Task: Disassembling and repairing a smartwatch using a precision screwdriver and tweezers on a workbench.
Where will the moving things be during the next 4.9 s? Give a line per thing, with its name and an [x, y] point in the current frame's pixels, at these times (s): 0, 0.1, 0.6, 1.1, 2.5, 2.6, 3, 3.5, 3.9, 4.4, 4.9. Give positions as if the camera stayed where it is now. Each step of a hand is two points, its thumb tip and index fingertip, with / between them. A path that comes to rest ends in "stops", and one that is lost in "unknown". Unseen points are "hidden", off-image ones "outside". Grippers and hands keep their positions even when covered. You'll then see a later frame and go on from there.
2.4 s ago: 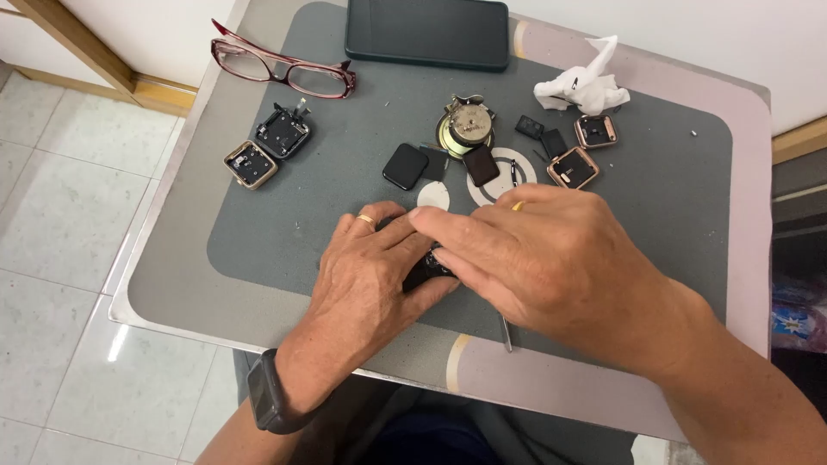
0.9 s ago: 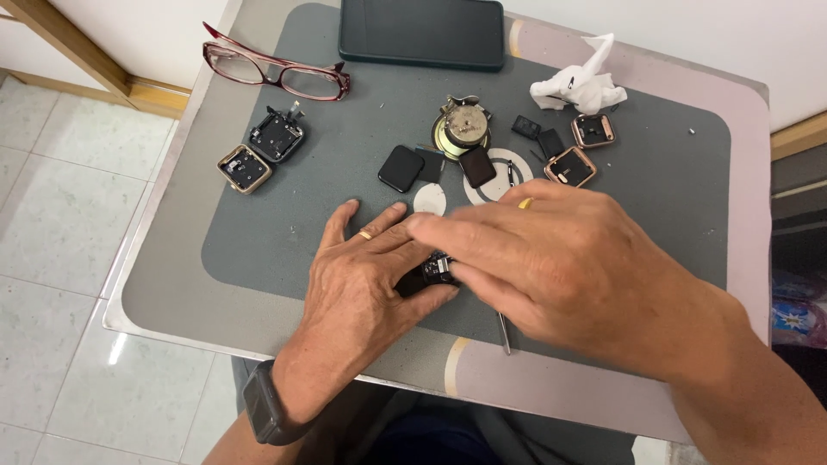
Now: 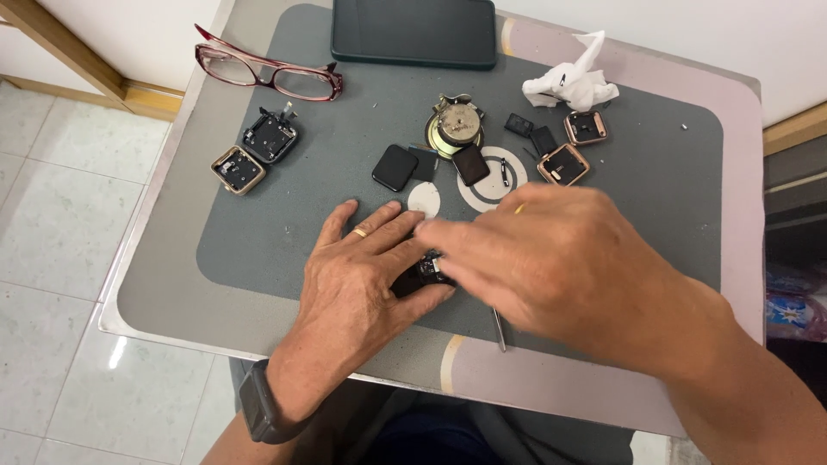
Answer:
opened black smartwatch: [430, 267] [433, 267] [419, 276] [425, 272] [422, 273] [413, 281] [420, 278] [413, 281] [419, 275] [407, 286] [409, 285]
right hand: [445, 241]/[428, 235] [446, 243]/[420, 225] [457, 249]/[400, 242] [432, 236]/[408, 218] [456, 231]/[456, 249] [475, 248]/[402, 237] [492, 265]/[406, 242] [468, 252]/[428, 265] [450, 252]/[434, 251] [486, 268]/[415, 259] [463, 253]/[420, 265]

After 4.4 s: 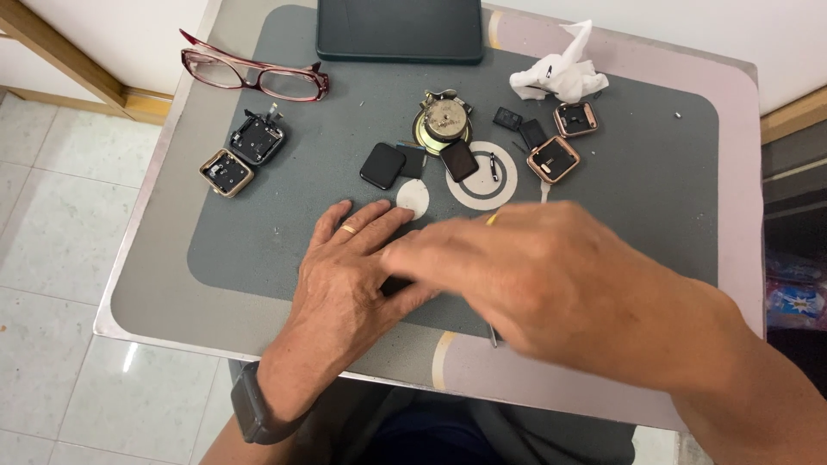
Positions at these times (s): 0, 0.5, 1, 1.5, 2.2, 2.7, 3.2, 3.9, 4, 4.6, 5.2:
opened black smartwatch: [397, 284] [398, 283] [413, 269] [396, 284] [402, 279] [399, 280] [413, 269] [407, 266] [414, 268] [415, 276] [422, 269]
right hand: [465, 263]/[392, 256] [443, 249]/[400, 262] [419, 244]/[406, 230] [455, 254]/[377, 246] [447, 248]/[388, 242] [437, 266]/[382, 240] [436, 239]/[381, 223] [426, 241]/[379, 205] [417, 243]/[390, 204] [459, 241]/[392, 241] [443, 238]/[399, 227]

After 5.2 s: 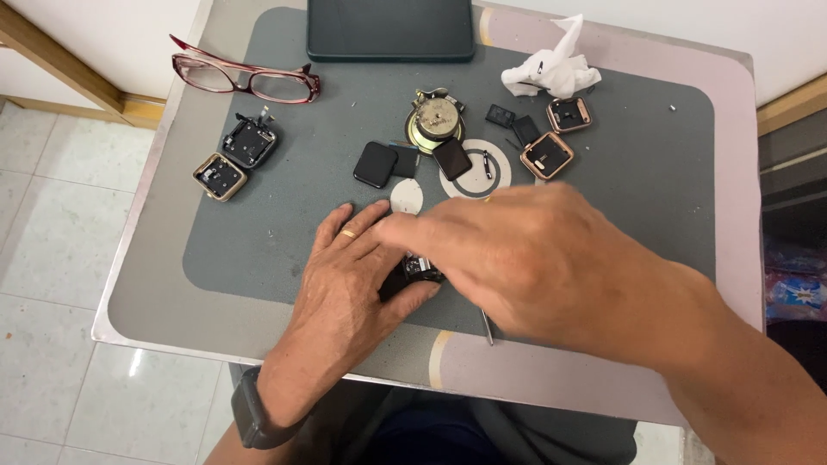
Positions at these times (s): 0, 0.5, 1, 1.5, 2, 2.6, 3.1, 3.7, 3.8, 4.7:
opened black smartwatch: [416, 269] [407, 275] [418, 263] [416, 271] [399, 279] [393, 283] [395, 284] [394, 281] [395, 281] [423, 262]
right hand: [432, 237]/[387, 227] [437, 245]/[401, 249] [436, 234]/[443, 245] [436, 246]/[394, 241] [495, 264]/[434, 265] [469, 231]/[444, 245] [508, 258]/[464, 286] [477, 233]/[455, 253] [494, 255]/[442, 253] [445, 242]/[442, 197]

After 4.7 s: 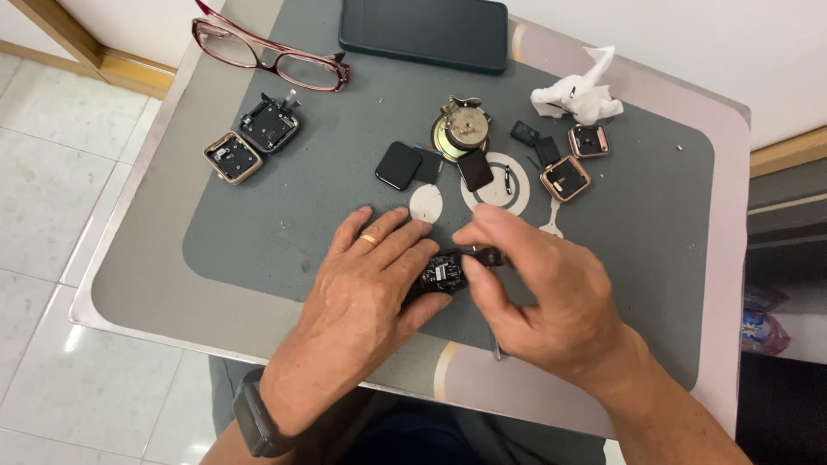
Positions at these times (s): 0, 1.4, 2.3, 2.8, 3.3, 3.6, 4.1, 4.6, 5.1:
right hand: [474, 257]/[484, 214] [480, 268]/[489, 240] [495, 276]/[481, 262] [475, 277]/[481, 259] [499, 277]/[484, 263] [481, 267]/[486, 255] [477, 284]/[475, 277] [478, 271]/[499, 264] [505, 273]/[503, 275]

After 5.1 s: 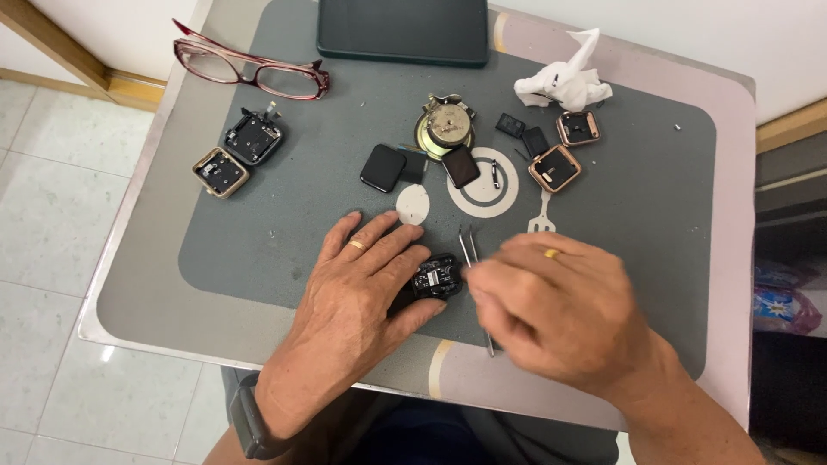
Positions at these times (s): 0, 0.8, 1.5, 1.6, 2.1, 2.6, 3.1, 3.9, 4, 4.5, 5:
precision screwdriver: hidden hidden hidden [458, 272] hidden hidden hidden hidden hidden [475, 285] [470, 283]
right hand: [485, 270]/[480, 273] [470, 279]/[462, 253] [462, 274]/[459, 264] [463, 273]/[467, 255] [485, 290]/[447, 281] [473, 291]/[446, 286] [460, 286]/[457, 272] [489, 293]/[447, 289] [463, 290]/[463, 265] [472, 286]/[474, 247] [457, 288]/[473, 250]

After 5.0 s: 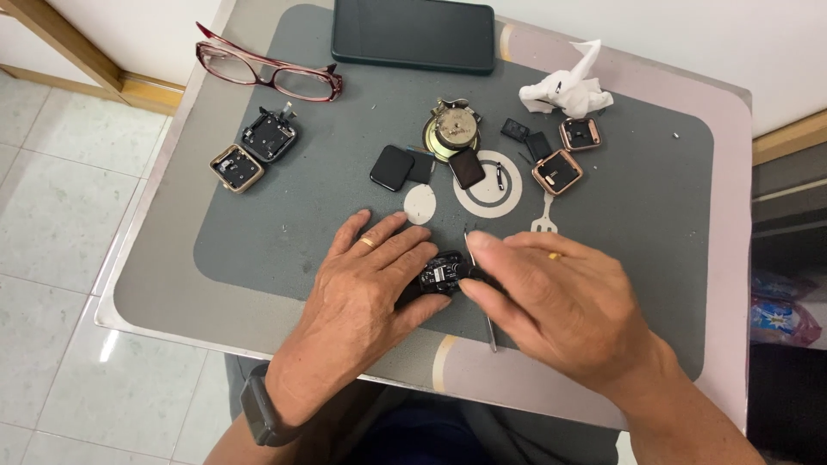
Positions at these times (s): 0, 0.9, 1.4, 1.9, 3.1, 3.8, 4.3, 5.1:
opened black smartwatch: [441, 274] [436, 276] [437, 275] [440, 276] [427, 279] [422, 282] [432, 279] [424, 287]
right hand: [463, 279]/[480, 241] [479, 285]/[464, 270] [462, 284]/[465, 265] [473, 276]/[471, 257] [451, 268]/[510, 290] [459, 247]/[468, 269] [494, 251]/[423, 251] [497, 268]/[414, 267]

